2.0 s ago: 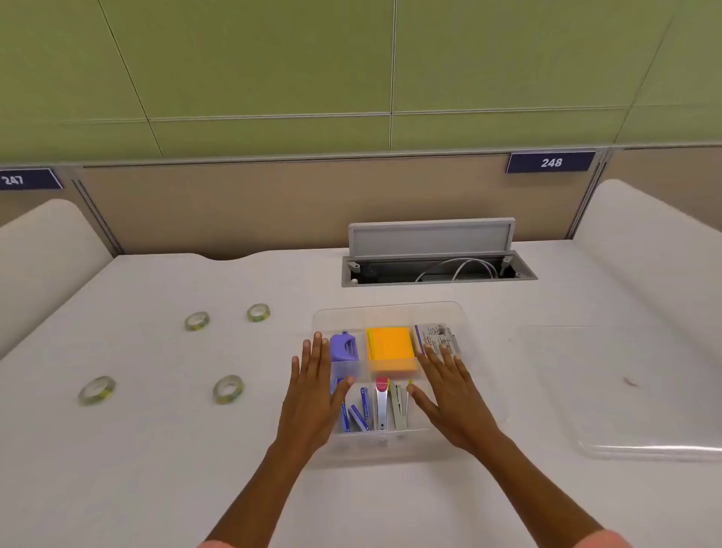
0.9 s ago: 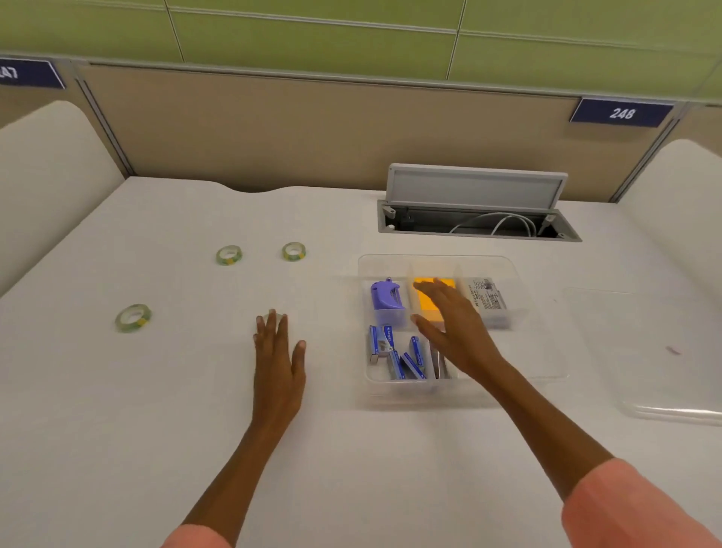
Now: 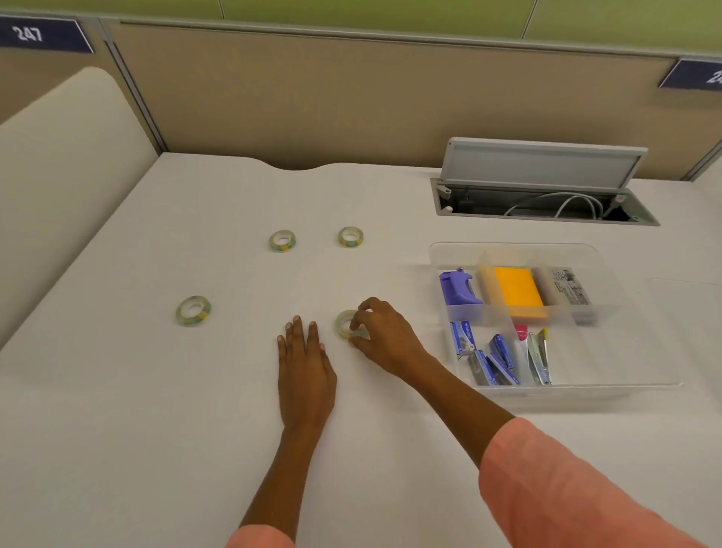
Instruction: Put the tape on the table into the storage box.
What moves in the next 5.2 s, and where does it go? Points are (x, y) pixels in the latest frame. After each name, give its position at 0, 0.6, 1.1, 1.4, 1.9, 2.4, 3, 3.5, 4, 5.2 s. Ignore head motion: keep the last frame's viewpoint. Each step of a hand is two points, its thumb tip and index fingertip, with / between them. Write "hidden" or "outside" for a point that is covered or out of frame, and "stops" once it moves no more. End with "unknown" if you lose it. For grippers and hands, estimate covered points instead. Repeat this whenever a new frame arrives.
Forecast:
small clear tape roll: (350, 324) (475, 293) (594, 330) (582, 337) (585, 335) hidden hidden hidden hidden (585, 331)
small clear tape roll: (351, 236) (351, 236) (351, 236) (351, 236) (351, 236) (351, 236) (351, 236) (352, 236) (381, 245) (626, 362)
left hand: (317, 346)/(308, 325) (411, 307)/(394, 278) (482, 315)/(462, 286) (487, 314)/(469, 286) (485, 314)/(467, 287) (473, 303)/(460, 276) (382, 303)/(356, 289) (383, 304)/(355, 290) (386, 306)/(356, 290) (520, 328)/(487, 292)
right hand: (353, 338)/(356, 323) (472, 315)/(476, 301) (590, 349)/(596, 339) (577, 350)/(580, 338) (587, 352)/(578, 335) (594, 329)/(585, 318) (436, 258)/(427, 247) (371, 244)/(357, 228) (387, 251)/(386, 241) (614, 372)/(609, 362)

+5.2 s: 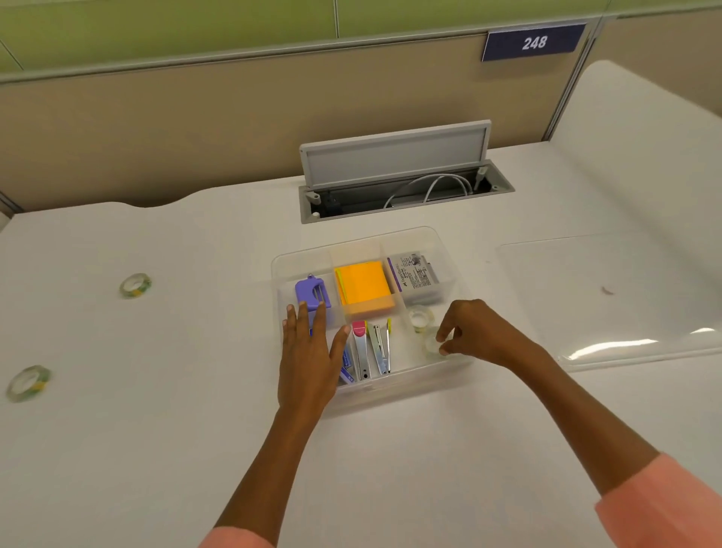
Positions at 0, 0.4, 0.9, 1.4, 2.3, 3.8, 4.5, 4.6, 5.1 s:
small clear tape roll: (135, 285) (135, 285) (135, 285) (135, 285) (135, 285) (392, 266) (442, 320) (442, 318) (443, 313)
left hand: (344, 330)/(317, 300) (346, 331)/(316, 301) (337, 326)/(304, 296) (283, 316)/(261, 290) (154, 361)/(135, 353) (343, 318)/(322, 287) (352, 330)/(328, 301) stops
right hand: (441, 351)/(440, 342) (442, 341)/(432, 343) (439, 331)/(424, 329) (357, 313)/(350, 308) (160, 303)/(155, 277) (385, 284)/(387, 242) (444, 331)/(435, 304) (447, 326)/(434, 301) (441, 318)/(429, 293)

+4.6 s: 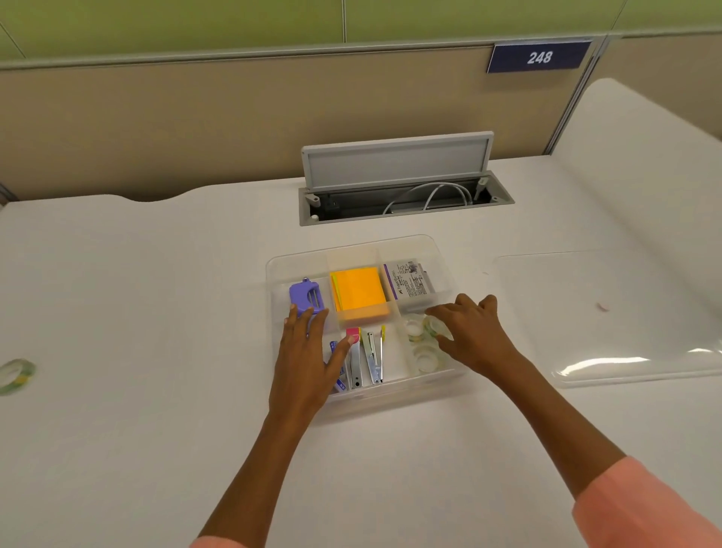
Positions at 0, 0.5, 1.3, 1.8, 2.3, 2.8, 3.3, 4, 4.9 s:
clear greenish tape roll: (14, 376) (14, 376) (14, 376) (15, 370) (85, 369) (339, 313) (450, 347) (453, 353) (444, 357)
left hand: (346, 338)/(323, 307) (349, 338)/(324, 307) (164, 363)/(148, 341) (60, 380)/(26, 369) (83, 383)/(83, 362) (340, 324)/(344, 301) (452, 354)/(460, 341) (455, 359)/(458, 343) (426, 342)/(424, 334)
right hand: (441, 336)/(429, 310) (436, 329)/(424, 302) (231, 364)/(216, 339) (230, 381)/(214, 358) (228, 369)/(218, 346) (382, 304)/(371, 293) (465, 309)/(460, 292) (464, 308)/(462, 292) (443, 339)/(423, 330)

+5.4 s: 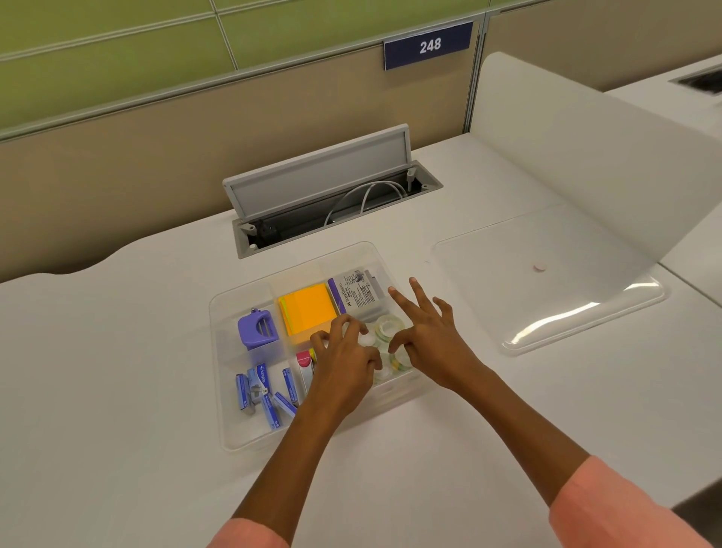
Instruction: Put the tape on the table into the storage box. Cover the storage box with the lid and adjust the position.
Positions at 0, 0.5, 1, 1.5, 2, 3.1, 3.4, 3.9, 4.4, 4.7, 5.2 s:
clear plastic lid with red sticker: (541, 272) (541, 272) (541, 272) (541, 272) (541, 272) (537, 275) (517, 282) (376, 182) (271, 164) (286, 198) (309, 292)
left hand: (379, 356)/(380, 354) (376, 355)/(374, 354) (377, 350)/(374, 351) (376, 348)/(378, 342) (372, 348)/(378, 343) (372, 343)/(368, 310) (381, 318)/(366, 275) (331, 253)/(328, 219) (201, 251)/(192, 238) (188, 296)/(182, 278) (198, 329)/(185, 318)
right hand: (399, 347)/(392, 355) (397, 355)/(388, 363) (399, 355)/(386, 356) (398, 350)/(381, 345) (402, 346)/(387, 348) (502, 357)/(490, 337) (511, 301)/(485, 290) (398, 219)/(370, 222) (362, 246)/(396, 172) (408, 214)/(437, 179) (398, 290)/(404, 284)

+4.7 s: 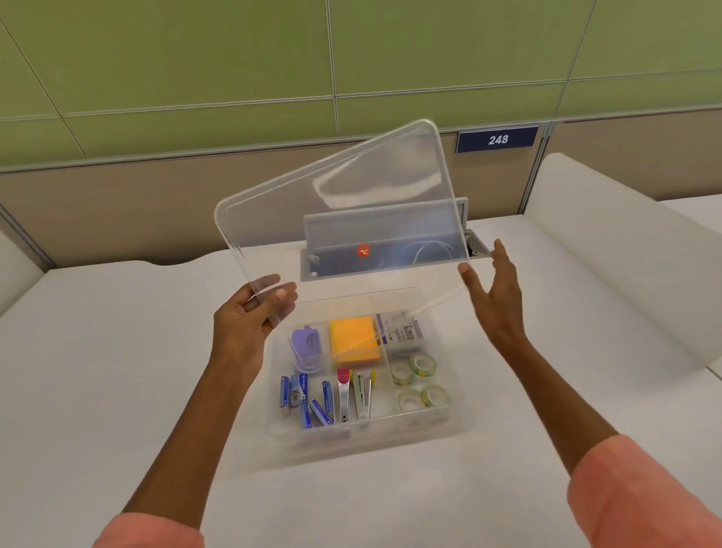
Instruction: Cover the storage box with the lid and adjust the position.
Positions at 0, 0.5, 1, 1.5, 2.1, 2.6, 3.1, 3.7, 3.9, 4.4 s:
clear plastic lid with red sticker: (359, 237) (356, 322) (356, 345) (355, 354) (354, 353) (355, 353) (355, 355) (356, 358) (359, 361) (363, 366)
left hand: (278, 293)/(278, 278) (270, 325)/(259, 315) (273, 360)/(264, 355) (269, 373)/(264, 387) (267, 404)/(270, 408) (271, 406)/(277, 395) (258, 393)/(270, 400) (270, 336)/(270, 346) (272, 310)/(272, 323) (281, 293)/(286, 317)
right hand: (463, 267)/(491, 244) (440, 333)/(445, 329) (436, 359)/(446, 350) (452, 380)/(459, 392) (452, 380)/(454, 388) (454, 379)/(454, 385) (454, 383)/(453, 388) (423, 315)/(433, 328) (412, 283)/(414, 301) (407, 272)/(408, 292)

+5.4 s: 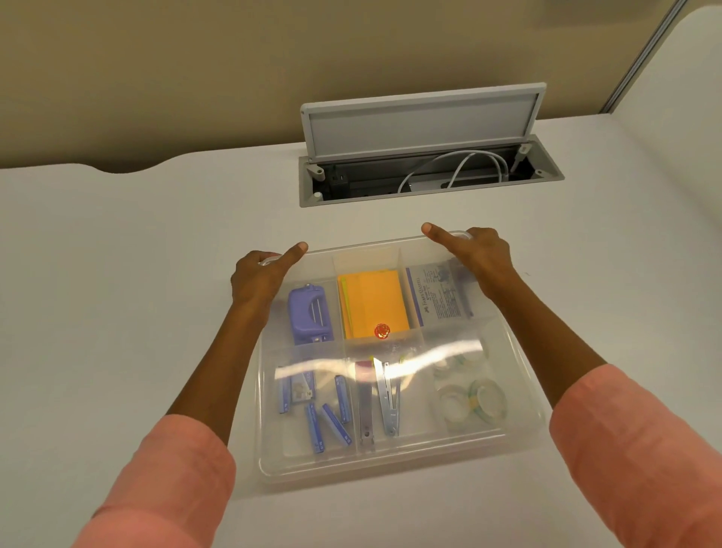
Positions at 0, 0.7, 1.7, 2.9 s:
left hand: (301, 241)/(279, 256) (333, 276)/(321, 251) (324, 344)/(271, 309) (358, 391)/(310, 328)
right hand: (428, 225)/(456, 251) (400, 270)/(408, 249) (455, 322)/(493, 273) (437, 364)/(475, 307)

